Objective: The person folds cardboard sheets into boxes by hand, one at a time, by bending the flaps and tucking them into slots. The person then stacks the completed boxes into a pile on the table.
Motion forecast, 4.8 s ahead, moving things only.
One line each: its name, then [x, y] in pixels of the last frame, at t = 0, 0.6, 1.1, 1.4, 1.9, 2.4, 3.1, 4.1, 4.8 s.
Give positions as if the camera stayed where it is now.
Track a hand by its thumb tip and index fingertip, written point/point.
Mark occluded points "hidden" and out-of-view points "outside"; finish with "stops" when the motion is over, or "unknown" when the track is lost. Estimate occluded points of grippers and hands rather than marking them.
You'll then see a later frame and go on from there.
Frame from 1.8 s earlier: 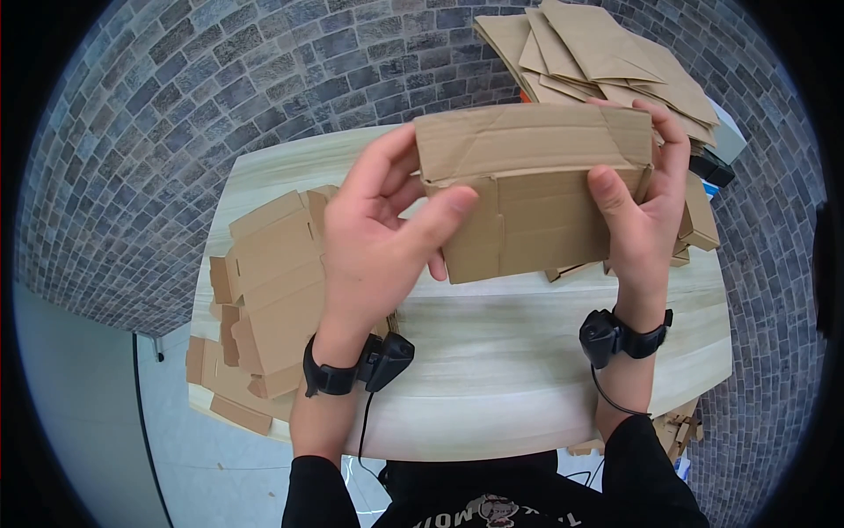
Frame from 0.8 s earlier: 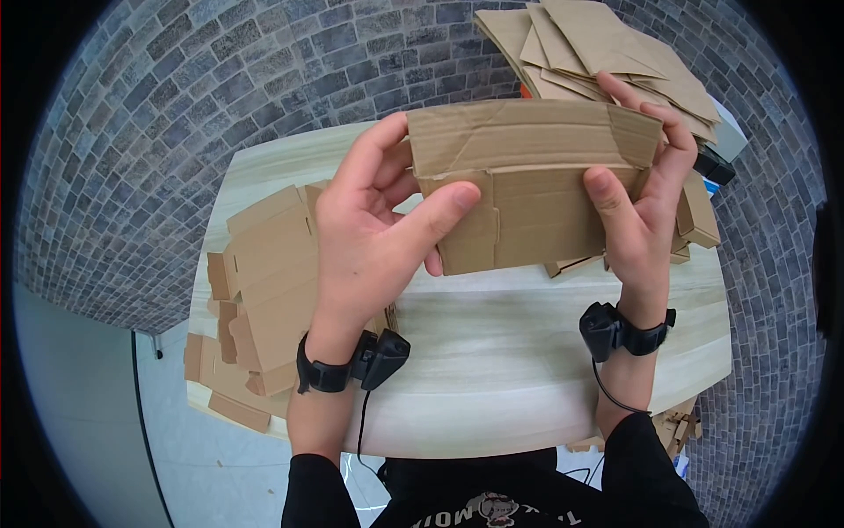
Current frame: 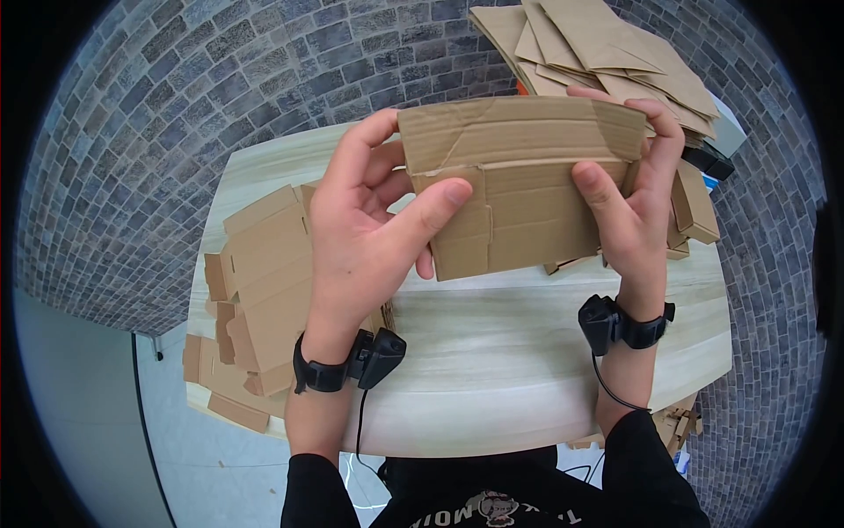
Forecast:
small brown cardboard box: [520, 185] [512, 183] [515, 187] [513, 191] [495, 296] [502, 322] [502, 320] [449, 236] [486, 287]
left hand: [462, 182]/[411, 113] [450, 181]/[410, 122] [454, 187]/[411, 121] [455, 207]/[407, 131] [458, 328]/[446, 279] [461, 356]/[454, 339] [457, 348]/[454, 325] [379, 232]/[386, 224] [469, 344]/[444, 296]
right hand: [574, 163]/[629, 98] [569, 166]/[617, 99] [639, 128]/[603, 123] [644, 129]/[582, 127] [575, 271]/[548, 259] [577, 287]/[554, 290] [566, 278]/[549, 277] [555, 281]/[539, 285] [513, 332]/[502, 292]

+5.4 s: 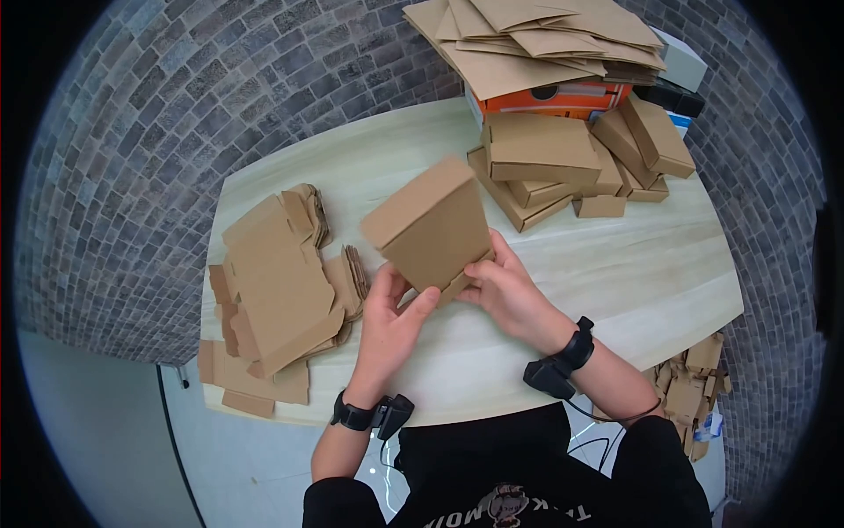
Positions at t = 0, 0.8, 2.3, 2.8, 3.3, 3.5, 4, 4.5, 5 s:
small brown cardboard box: [430, 231] [419, 240] [466, 266] [463, 266] [460, 267] [470, 265] [468, 271] [476, 268] [454, 269]
left hand: [431, 287]/[415, 253] [424, 292]/[417, 263] [386, 301]/[384, 282] [381, 289]/[374, 270] [376, 284]/[367, 270] [390, 297]/[380, 281] [392, 295]/[388, 289] [416, 317]/[419, 290] [427, 342]/[436, 308]
right hand: [469, 262]/[464, 230] [468, 290]/[460, 233] [489, 271]/[477, 229] [493, 272]/[477, 231] [489, 270]/[478, 227] [491, 269]/[481, 221] [489, 273]/[478, 225] [466, 311]/[459, 242] [455, 341]/[434, 266]

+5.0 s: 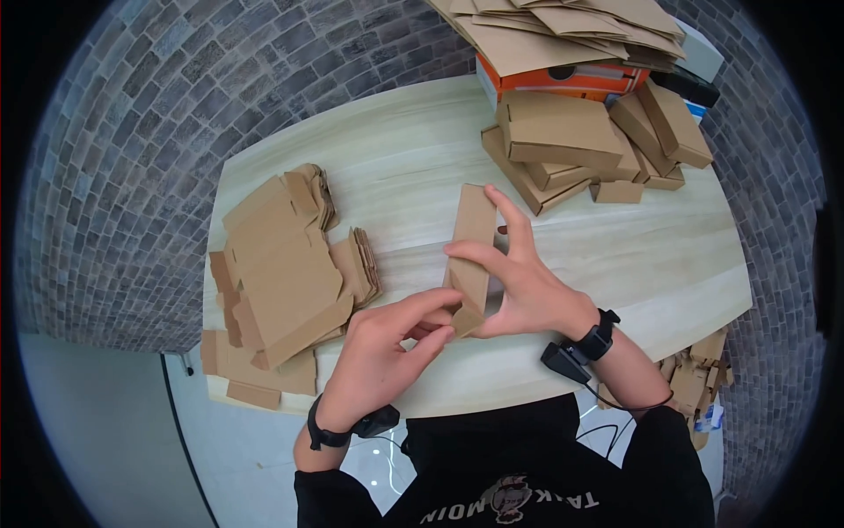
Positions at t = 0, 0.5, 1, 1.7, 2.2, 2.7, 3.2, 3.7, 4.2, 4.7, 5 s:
small brown cardboard box: [471, 253] [473, 252] [473, 253] [470, 258] [462, 253] [406, 170] [418, 154] stops
left hand: [446, 333]/[457, 297] [458, 320]/[466, 295] [454, 325]/[467, 302] [451, 342]/[464, 320] [445, 327]/[430, 303] [364, 200]/[366, 194] [241, 251]/[243, 241] [253, 279]/[229, 269] [265, 296]/[223, 262] [254, 331]/[224, 295] [266, 356]/[267, 307]
right hand: [473, 331]/[453, 252] [476, 342]/[457, 252] [476, 345]/[460, 252] [474, 329]/[457, 246] [490, 286]/[506, 193] [542, 219]/[554, 183] [501, 247]/[496, 245] [446, 240]/[441, 239] [451, 246]/[447, 244] [477, 265]/[471, 261] [481, 267]/[475, 263]

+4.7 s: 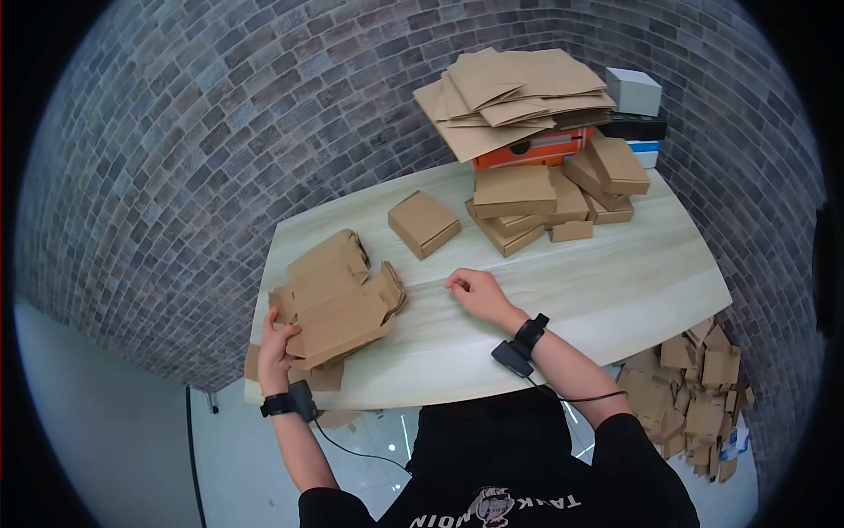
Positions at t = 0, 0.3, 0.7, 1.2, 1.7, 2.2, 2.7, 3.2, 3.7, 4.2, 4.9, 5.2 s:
cardboard sheet folding into a box: [332, 304] [333, 301] [371, 343] [417, 325] [431, 317] [426, 315] [437, 316] [437, 319] [449, 313] [442, 263] stops
left hand: [300, 330]/[280, 307] [306, 345]/[312, 314] [339, 371]/[347, 334] [386, 343]/[392, 320] [333, 291]/[328, 274] [379, 281]/[374, 250] [404, 276]/[400, 255] [395, 276]/[394, 253] [394, 294]/[390, 255] [402, 288]/[405, 271] [394, 277]/[393, 265] [392, 282]/[384, 265]
right hand: [454, 287]/[451, 285] [456, 287]/[453, 286] [458, 269]/[441, 280] [466, 265]/[446, 270] [464, 281]/[452, 264] [465, 282]/[456, 241] [461, 282]/[453, 243] [453, 270]/[453, 240] [457, 262]/[457, 246] [475, 256]/[464, 256] [488, 244]/[467, 243] [494, 246]/[477, 243]

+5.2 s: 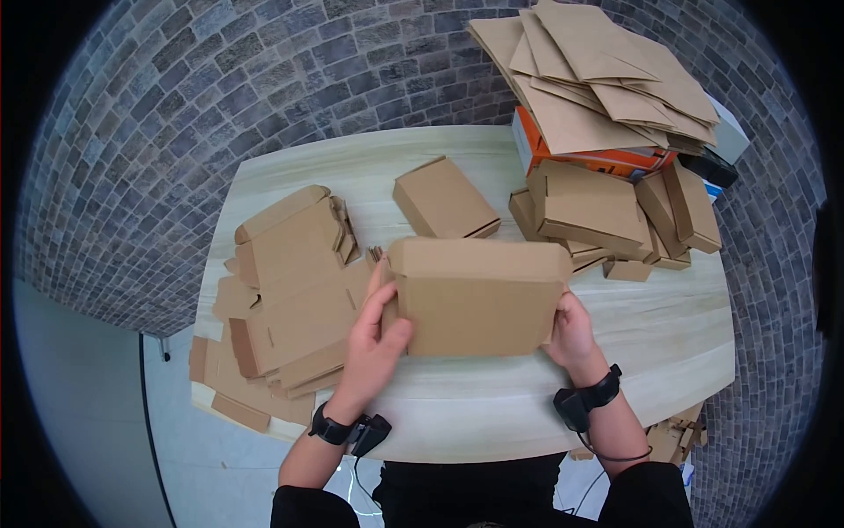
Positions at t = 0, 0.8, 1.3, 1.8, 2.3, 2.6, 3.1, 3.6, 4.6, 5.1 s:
cardboard sheet folding into a box: [476, 298] [474, 309] [476, 329] [479, 339] [476, 340] [475, 341] [473, 344] [475, 345] [484, 344] [481, 339]
left hand: [404, 319]/[391, 281] [422, 324]/[383, 273] [436, 334]/[399, 276] [433, 334]/[420, 291] [414, 319]/[430, 306] [407, 315]/[429, 305] [413, 317]/[427, 311] [412, 332]/[415, 311] [437, 359]/[419, 342] [434, 346]/[430, 324]
right hand: [556, 285]/[530, 269] [518, 318]/[528, 266] [530, 312]/[562, 258] [544, 303]/[539, 266] [540, 305]/[526, 289] [542, 303]/[524, 280] [537, 303]/[523, 283] [542, 308]/[521, 283] [554, 331]/[541, 314] [550, 318]/[536, 305]

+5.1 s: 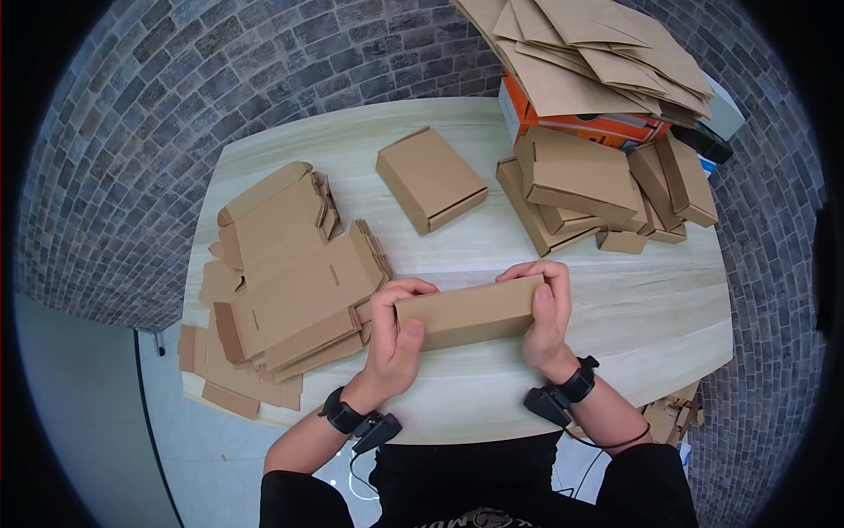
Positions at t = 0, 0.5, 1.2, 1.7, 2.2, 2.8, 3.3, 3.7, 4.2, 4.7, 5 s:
cardboard sheet folding into a box: [470, 312] [469, 307] [442, 294] [470, 265] [463, 230] [594, 167] stops
flat die-cut cardboard sheet: [285, 265] [285, 265] [285, 265] [285, 265] [285, 265] [285, 265] [285, 265] [284, 281] [292, 318] [448, 324] [470, 308]
left hand: [418, 319]/[414, 296] [444, 331]/[421, 282] [410, 319]/[378, 262] [406, 325]/[387, 240] [410, 273]/[411, 230] [482, 173]/[476, 182] [216, 266]/[218, 268] [232, 249]/[222, 256] [214, 235]/[211, 248] [354, 254]/[329, 265] [412, 271]/[404, 264]
right hand: [542, 287]/[526, 274] [537, 276]/[513, 263] [501, 312]/[495, 263] [517, 292]/[506, 252] [538, 300]/[504, 246] [515, 360]/[472, 322] [503, 353]/[465, 318] [503, 352]/[466, 317] [505, 341]/[470, 311] [549, 268]/[485, 277] [507, 300]/[486, 274]

